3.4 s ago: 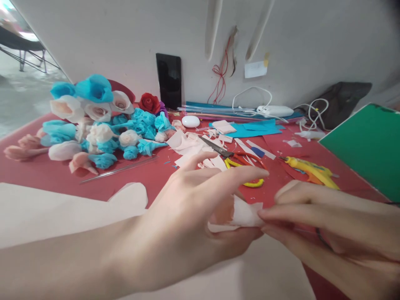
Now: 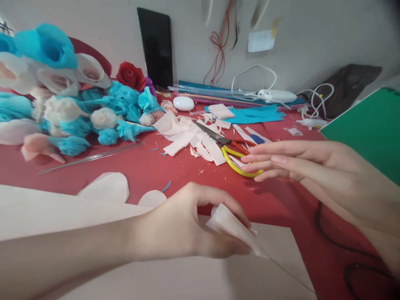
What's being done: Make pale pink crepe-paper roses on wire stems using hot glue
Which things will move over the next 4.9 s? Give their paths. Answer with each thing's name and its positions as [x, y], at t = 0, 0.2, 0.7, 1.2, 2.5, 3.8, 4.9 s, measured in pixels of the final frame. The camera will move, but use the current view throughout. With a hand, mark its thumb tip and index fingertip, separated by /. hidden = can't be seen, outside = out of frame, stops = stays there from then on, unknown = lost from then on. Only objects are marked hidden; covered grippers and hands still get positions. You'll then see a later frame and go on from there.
right hand: [266, 157]/[251, 155] [271, 156]/[252, 156] [256, 168]/[259, 163] [261, 155]/[257, 164] [288, 167]/[293, 159] [262, 168]/[257, 153] [263, 184]/[273, 187]

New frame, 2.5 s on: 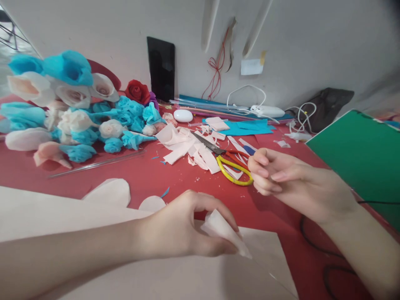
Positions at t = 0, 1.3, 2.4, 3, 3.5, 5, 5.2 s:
pale pink crepe-paper rose on wire stem: [223, 230] [222, 231] [222, 230] [221, 229] [223, 218] [208, 170] [209, 177]
left hand: [235, 252]/[238, 243] [237, 255]/[239, 243] [234, 250]/[241, 241] [235, 249]/[238, 240] [232, 237]/[233, 226] [228, 184]/[223, 191] [229, 189]/[221, 191]
right hand: [268, 177]/[271, 170] [250, 177]/[245, 164] [249, 191]/[255, 193] [249, 164]/[262, 192] [247, 180]/[236, 164] [243, 174]/[231, 171] [245, 167]/[255, 186]

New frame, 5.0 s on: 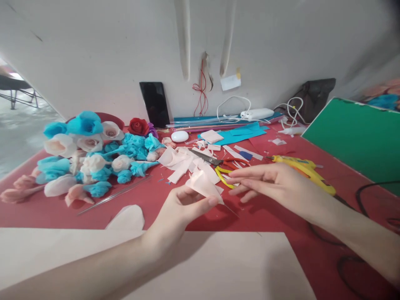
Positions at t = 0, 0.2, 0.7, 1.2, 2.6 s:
pale pink crepe-paper rose on wire stem: [204, 185] [207, 191] [209, 200] [218, 210] [218, 216]
left hand: [222, 195]/[220, 201] [224, 199]/[220, 201] [229, 211]/[224, 210] [235, 228]/[231, 214] [230, 222]/[232, 217]
right hand: [236, 182]/[227, 181] [237, 175]/[250, 191] [226, 212]/[225, 216] [240, 219]/[242, 227] [306, 169]/[305, 174]

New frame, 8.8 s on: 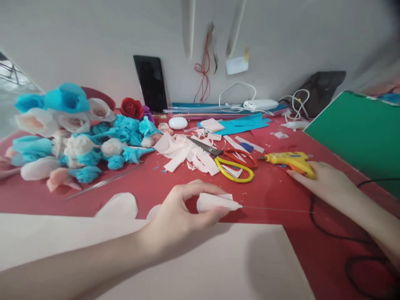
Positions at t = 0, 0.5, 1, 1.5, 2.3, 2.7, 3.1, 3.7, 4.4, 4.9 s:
pale pink crepe-paper rose on wire stem: [216, 203] [221, 211] [222, 216] [222, 221] [219, 219] [233, 188] [227, 187] [214, 193] [244, 267] [238, 229]
yellow hot glue gun: [292, 162] [305, 165] stops
left hand: [224, 207]/[221, 201] [235, 217]/[235, 208] [237, 224]/[249, 212] [241, 242]/[257, 221] [232, 222]/[255, 222] [230, 224]/[236, 242] [249, 229]/[244, 221] [235, 202]/[223, 208] [241, 251]/[237, 241] [229, 228]/[236, 225]
right hand: [290, 168]/[302, 169] [260, 208]/[252, 202] [266, 208]/[257, 227] [264, 213]/[252, 228] [255, 206]/[243, 220] [255, 191]/[243, 200] [278, 192]/[265, 192] [249, 209]/[245, 205] [229, 222]/[229, 228] [219, 178]/[216, 194]

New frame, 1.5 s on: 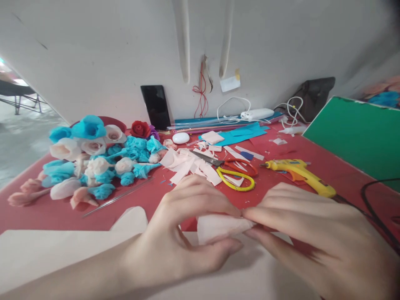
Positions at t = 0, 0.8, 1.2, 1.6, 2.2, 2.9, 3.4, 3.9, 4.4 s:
pale pink crepe-paper rose on wire stem: [222, 227] [219, 225] [230, 197] [225, 197] [215, 202] [242, 267] [237, 234] [207, 183] [205, 175]
left hand: [240, 245]/[250, 225] [231, 228]/[249, 226] [228, 229]/[232, 243] [247, 234]/[244, 227] [234, 209]/[225, 216] [239, 253]/[236, 244] [229, 234]/[234, 230] [230, 207]/[222, 251] [222, 194]/[221, 188]
right hand: [257, 218]/[250, 233] [250, 213]/[242, 226] [250, 199]/[241, 207] [267, 199]/[254, 200] [245, 215]/[241, 212] [227, 227]/[230, 234] [217, 189]/[216, 203] [241, 122]/[244, 120] [228, 152]/[219, 173]

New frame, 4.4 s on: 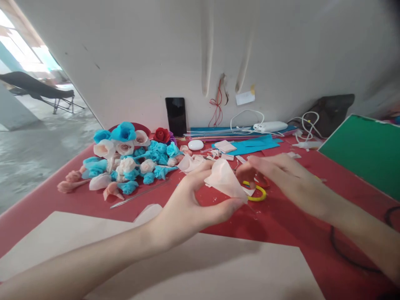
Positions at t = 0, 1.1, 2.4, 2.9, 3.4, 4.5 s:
pale pink crepe-paper rose on wire stem: [226, 180] [243, 182] [267, 163] [229, 230] [228, 232] [284, 212]
left hand: [241, 197]/[240, 192] [249, 209]/[261, 197] [209, 189]/[208, 200] [179, 224]/[177, 226] [181, 220]/[185, 225] [289, 201]/[332, 215]
right hand: [247, 162]/[236, 180] [237, 216]/[231, 237] [249, 197]/[246, 211] [230, 256]/[232, 273] [230, 259]/[231, 276] [258, 218]/[250, 226]

